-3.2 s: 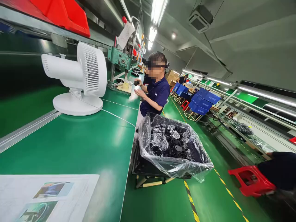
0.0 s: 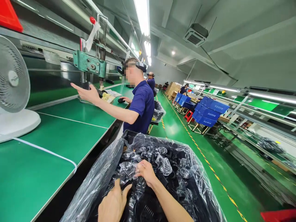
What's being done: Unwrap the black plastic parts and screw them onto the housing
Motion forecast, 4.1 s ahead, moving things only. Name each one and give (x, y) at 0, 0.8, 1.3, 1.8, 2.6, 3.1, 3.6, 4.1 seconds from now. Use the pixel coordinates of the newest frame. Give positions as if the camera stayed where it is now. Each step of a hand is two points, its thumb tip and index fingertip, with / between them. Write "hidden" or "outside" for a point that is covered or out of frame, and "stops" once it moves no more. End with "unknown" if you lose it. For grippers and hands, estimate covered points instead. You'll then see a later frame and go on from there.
bunch of clear plastic wrappers: (131, 184) (121, 177) (130, 174) (121, 174) (124, 182) (121, 183) (128, 185) (98, 199)
left hand: (129, 183)/(120, 178) (110, 176)/(110, 175) (130, 178)/(125, 167) (119, 173)/(116, 180) (127, 180)/(126, 178) (127, 178)/(123, 186) (127, 180)/(124, 168) (101, 175)/(94, 190)
right hand: (135, 164)/(135, 166) (138, 166)/(140, 167) (135, 167)/(134, 169) (138, 158)/(141, 157) (141, 153)/(143, 153) (139, 148)/(141, 149) unknown

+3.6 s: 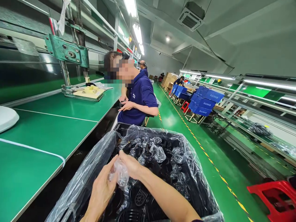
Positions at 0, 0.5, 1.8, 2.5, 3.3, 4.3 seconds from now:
bunch of clear plastic wrappers: (120, 173) (87, 188) (106, 175) (83, 194) (101, 187) hidden
left hand: (118, 168)/(116, 158) (88, 166)/(82, 180) (102, 180)/(100, 172) (81, 183)/(79, 196) (102, 199)/(107, 189) unknown

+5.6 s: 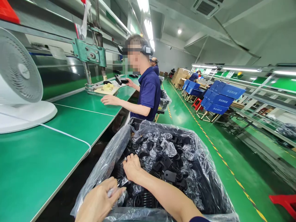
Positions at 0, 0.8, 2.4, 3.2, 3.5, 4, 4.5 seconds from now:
bunch of clear plastic wrappers: (116, 195) (117, 186) hidden (121, 177) (116, 178) (112, 177) (117, 189)
left hand: (121, 185)/(112, 196) (120, 177)/(122, 177) unknown
right hand: (124, 171)/(126, 165) (132, 150)/(132, 153) (123, 180)/(125, 169) (124, 166)/(125, 178) (136, 170)/(139, 171) (138, 177)/(140, 169) (139, 171)/(141, 168)

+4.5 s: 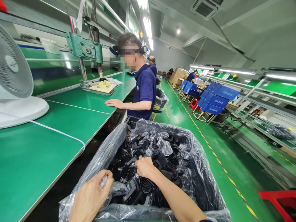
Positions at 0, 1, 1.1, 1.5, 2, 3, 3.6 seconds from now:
bunch of clear plastic wrappers: (112, 188) (119, 166) (115, 164) (116, 171) (124, 182) (126, 179) (124, 174)
left hand: (110, 175)/(111, 178) (113, 163)/(110, 165) (109, 164)/(105, 169) (106, 171)/(109, 166) (120, 167)/(119, 163) (125, 170)/(127, 174) (120, 166)/(117, 170)
right hand: (135, 170)/(137, 167) (135, 160)/(135, 155) (138, 165)/(139, 161) (133, 170)/(137, 167) (138, 150)/(137, 153) (129, 161)/(130, 166) (146, 149)/(149, 147)

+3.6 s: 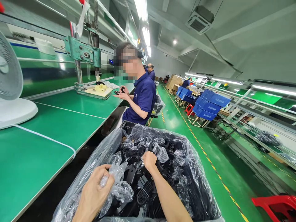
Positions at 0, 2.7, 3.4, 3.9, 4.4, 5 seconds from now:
bunch of clear plastic wrappers: (117, 184) hidden (121, 189) (125, 185) (120, 184) (123, 188)
crumpled clear plastic wrapper: (161, 154) (161, 154) (161, 154) (161, 154) (159, 146) hidden
right hand: (141, 156)/(144, 154) (139, 156)/(140, 157) (152, 148)/(154, 145) (142, 158)/(143, 157) (161, 146)/(161, 147) (130, 154)/(132, 153)

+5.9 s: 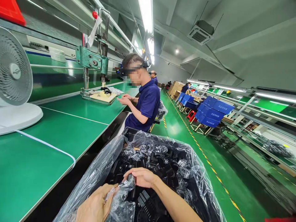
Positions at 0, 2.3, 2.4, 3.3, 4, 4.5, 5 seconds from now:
bunch of clear plastic wrappers: (121, 197) hidden (123, 199) (118, 187) (119, 194) (124, 202) (126, 195)
right hand: (130, 174)/(124, 179) (139, 140)/(140, 140) (141, 142)/(141, 143) (129, 170)/(132, 166) (141, 153)/(140, 156) (126, 172)/(125, 177) (160, 147)/(162, 146)

